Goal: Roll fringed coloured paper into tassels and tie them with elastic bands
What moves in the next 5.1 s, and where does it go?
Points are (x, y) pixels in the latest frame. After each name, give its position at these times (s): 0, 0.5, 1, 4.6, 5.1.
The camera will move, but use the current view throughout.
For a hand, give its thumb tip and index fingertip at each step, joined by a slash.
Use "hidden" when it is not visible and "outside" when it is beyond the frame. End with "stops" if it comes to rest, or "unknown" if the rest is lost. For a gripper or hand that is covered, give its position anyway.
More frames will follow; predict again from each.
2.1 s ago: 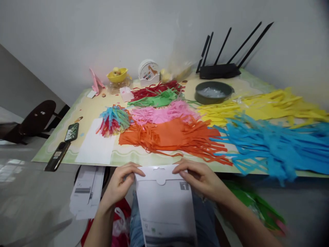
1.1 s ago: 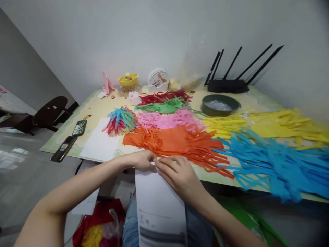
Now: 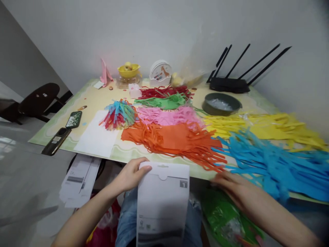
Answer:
white printed packaging envelope: (162, 206) (162, 207) (149, 200) (142, 194) (144, 208)
left hand: (153, 165)/(152, 171) (145, 167)/(143, 177) (147, 162)/(148, 171) unknown
right hand: (215, 184)/(206, 181) (183, 173)/(180, 178) (166, 169)/(162, 168) (166, 173)/(155, 160) (166, 183)/(154, 170)

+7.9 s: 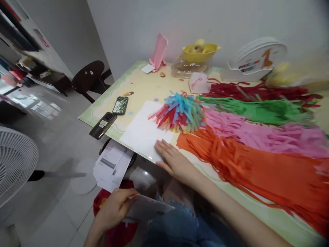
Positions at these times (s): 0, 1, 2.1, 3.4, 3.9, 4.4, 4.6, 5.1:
white printed packaging envelope: (145, 209) (139, 175) (138, 177) (138, 176) (138, 177) (138, 177) (137, 177) (131, 220)
glossy white sticker sheet: (148, 131) (147, 138) (145, 140) (145, 136) (145, 138) (145, 138) (145, 139) (155, 143)
left hand: (136, 194)/(141, 202) (137, 169)/(139, 171) (137, 167)/(136, 173) (136, 165)/(137, 172) (137, 165)/(136, 171) (136, 164)/(135, 171) (136, 164)/(136, 170) (117, 188)/(121, 196)
right hand: (158, 164)/(154, 153) (158, 155)/(153, 150) (148, 145)/(142, 138) (144, 147)/(139, 146) (149, 141)/(142, 136) (148, 140)/(140, 137) (146, 141)/(140, 137) (156, 130)/(158, 123)

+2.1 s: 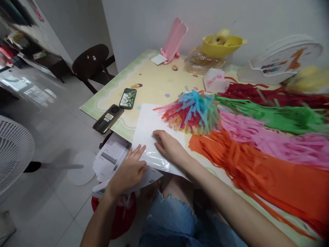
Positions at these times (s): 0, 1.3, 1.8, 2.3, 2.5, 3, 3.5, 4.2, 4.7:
white printed packaging envelope: (147, 178) (147, 176) (146, 177) (146, 177) (145, 177) (146, 230) (219, 242) (187, 195) (164, 153)
glossy white sticker sheet: (157, 139) (157, 135) (155, 137) (155, 137) (155, 137) (155, 119) stops
left hand: (145, 167)/(144, 173) (145, 165)/(144, 171) (145, 164)/(143, 171) (145, 164)/(143, 171) (145, 163)/(143, 170) (130, 194)/(132, 201) (180, 195)/(176, 179) (117, 191)/(125, 172) (166, 171)/(161, 154)
right hand: (157, 143)/(152, 135) (153, 146)/(147, 144) (159, 139)/(151, 133) (158, 138)/(149, 134) (156, 139)/(149, 134) (172, 129)/(173, 121) (220, 201)/(226, 181) outside/(211, 217) (172, 111)/(180, 96)

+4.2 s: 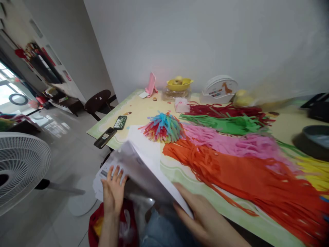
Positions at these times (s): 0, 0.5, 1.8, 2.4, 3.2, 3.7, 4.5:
white printed packaging envelope: (148, 178) (142, 157) (140, 148) (145, 149) (163, 182) (154, 179) (161, 174)
multicoloured paper tassel bundle: (164, 128) (162, 127) (178, 184) (169, 173) hidden hidden hidden
left hand: (105, 178)/(113, 170) (144, 171)/(140, 158) (149, 163)/(150, 158) (153, 167)/(156, 161) (136, 166)/(136, 162) (132, 178)/(132, 166) (140, 182)/(135, 170)
right hand: (172, 208)/(157, 186) (150, 129)/(155, 119) (182, 192)/(172, 189) (164, 178)/(160, 177) unknown

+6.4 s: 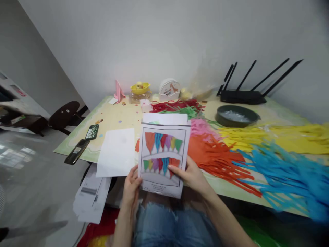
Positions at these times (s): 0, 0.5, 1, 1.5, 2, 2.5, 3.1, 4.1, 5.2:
white printed packaging envelope: (163, 156) (165, 164) (173, 182) (194, 223) (191, 223) (172, 191) (174, 187) (177, 213) (180, 219)
multicoloured paper tassel bundle: (170, 146) (172, 151) (174, 156) hidden hidden hidden (168, 173) hidden hidden
left hand: (146, 177)/(143, 164) (161, 176)/(156, 167) (165, 196)/(160, 185) (180, 241)/(176, 213) (182, 232)/(175, 204) (167, 198)/(162, 190) (168, 200)/(161, 190) (153, 177)/(155, 175) (162, 181)/(163, 180)
right hand: (165, 165)/(167, 156) (171, 171)/(171, 161) (198, 160)/(192, 152) (193, 214)/(192, 220) (184, 210)/(183, 220) (201, 164)/(200, 146) (190, 169)/(190, 176) (197, 184)/(194, 186) (192, 184)/(183, 181)

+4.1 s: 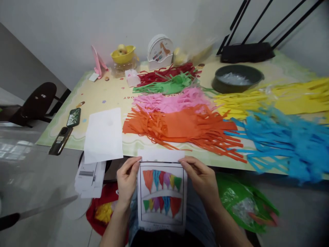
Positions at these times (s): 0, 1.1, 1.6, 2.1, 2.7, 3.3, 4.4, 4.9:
white printed packaging envelope: (162, 192) (164, 197) (166, 198) (166, 202) (166, 206) (166, 207) (158, 206) (118, 190)
left hand: (138, 162)/(141, 159) (147, 164)/(149, 162) (151, 168)/(156, 162) (151, 168)/(159, 164) (150, 172)/(162, 167) (148, 180)/(161, 171) (146, 185)/(152, 176) (113, 189)/(117, 182)
right hand: (182, 162)/(179, 164) (177, 163)/(169, 160) (176, 166)/(168, 162) (175, 166)/(167, 165) (179, 173)/(169, 172) (181, 175)/(169, 173) (170, 179)/(159, 176) (128, 181)/(118, 180)

